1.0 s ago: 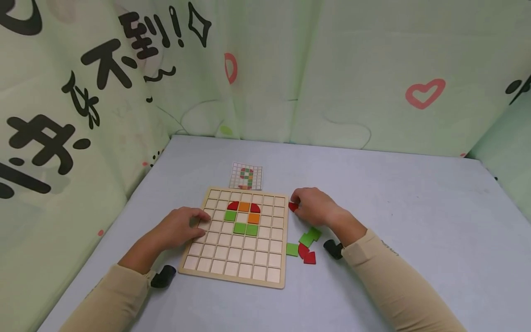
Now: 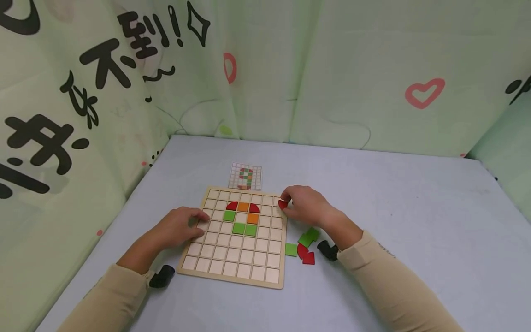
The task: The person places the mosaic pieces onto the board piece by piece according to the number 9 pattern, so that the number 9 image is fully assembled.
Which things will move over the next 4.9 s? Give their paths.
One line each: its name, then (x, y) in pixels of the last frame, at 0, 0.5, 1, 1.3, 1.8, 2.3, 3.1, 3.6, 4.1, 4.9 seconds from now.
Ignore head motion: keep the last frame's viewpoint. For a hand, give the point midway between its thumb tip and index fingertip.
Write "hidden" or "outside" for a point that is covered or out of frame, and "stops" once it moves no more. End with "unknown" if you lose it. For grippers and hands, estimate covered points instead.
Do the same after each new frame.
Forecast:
red quarter-circle tile: (283, 204) (254, 212) (234, 223) (229, 225) stops
right hand: (294, 204) (265, 212) (247, 224) (242, 227) (240, 226) (239, 226) (241, 224) (241, 224) (240, 225) (247, 220)

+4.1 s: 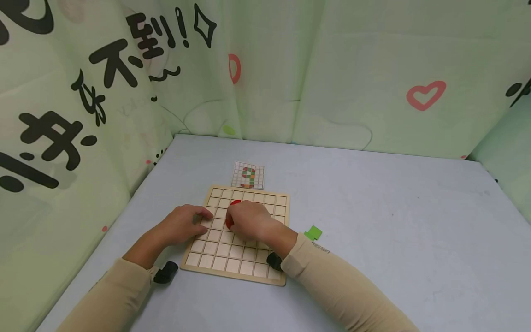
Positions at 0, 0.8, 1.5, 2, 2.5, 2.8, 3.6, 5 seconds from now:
green square tile: (315, 232) (315, 232) (315, 232) (315, 232) (315, 232) (315, 232) (314, 228) (305, 221)
right hand: (243, 223) (250, 218) (265, 216) (283, 217) (303, 217) (316, 220) (326, 226) (317, 219)

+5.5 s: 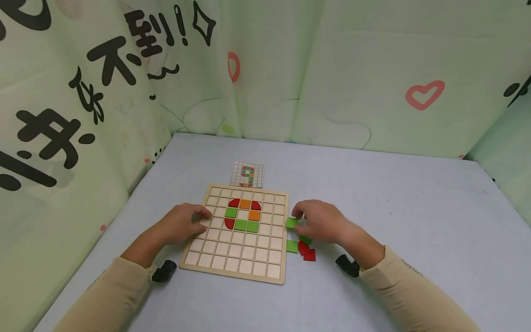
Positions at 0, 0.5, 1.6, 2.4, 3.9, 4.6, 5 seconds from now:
green square tile: (292, 223) (278, 229) (256, 240) (253, 240) stops
right hand: (306, 221) (291, 227) (269, 236) (265, 237) (265, 237) (265, 235) (269, 231)

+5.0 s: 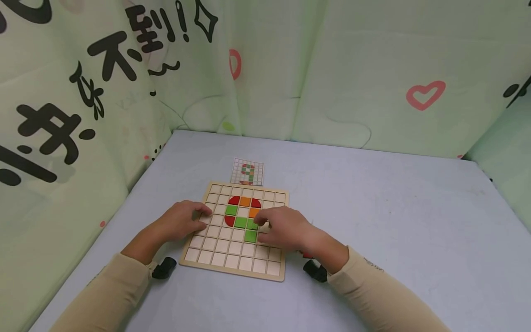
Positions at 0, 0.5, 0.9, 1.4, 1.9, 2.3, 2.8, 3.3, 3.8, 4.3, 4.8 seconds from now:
green square tile: hidden (292, 244) (292, 244) (293, 243) (292, 237) (293, 236) (286, 234) (284, 235) (283, 235) (275, 236) (263, 240)
right hand: (269, 229) (294, 223) (302, 232) (304, 239) (304, 236) (304, 234) (297, 233) (297, 230) (293, 232) (288, 234) (274, 238)

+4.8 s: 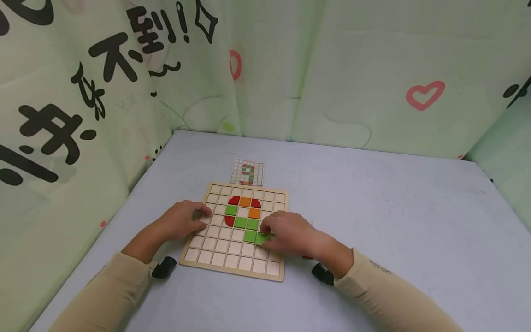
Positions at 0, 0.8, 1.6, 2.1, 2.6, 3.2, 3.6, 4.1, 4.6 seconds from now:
green square tile: (262, 240) (250, 248) stops
right hand: (274, 238) (265, 246) (262, 250) (261, 250) (259, 247) (280, 232) (300, 230) (310, 241) (311, 242)

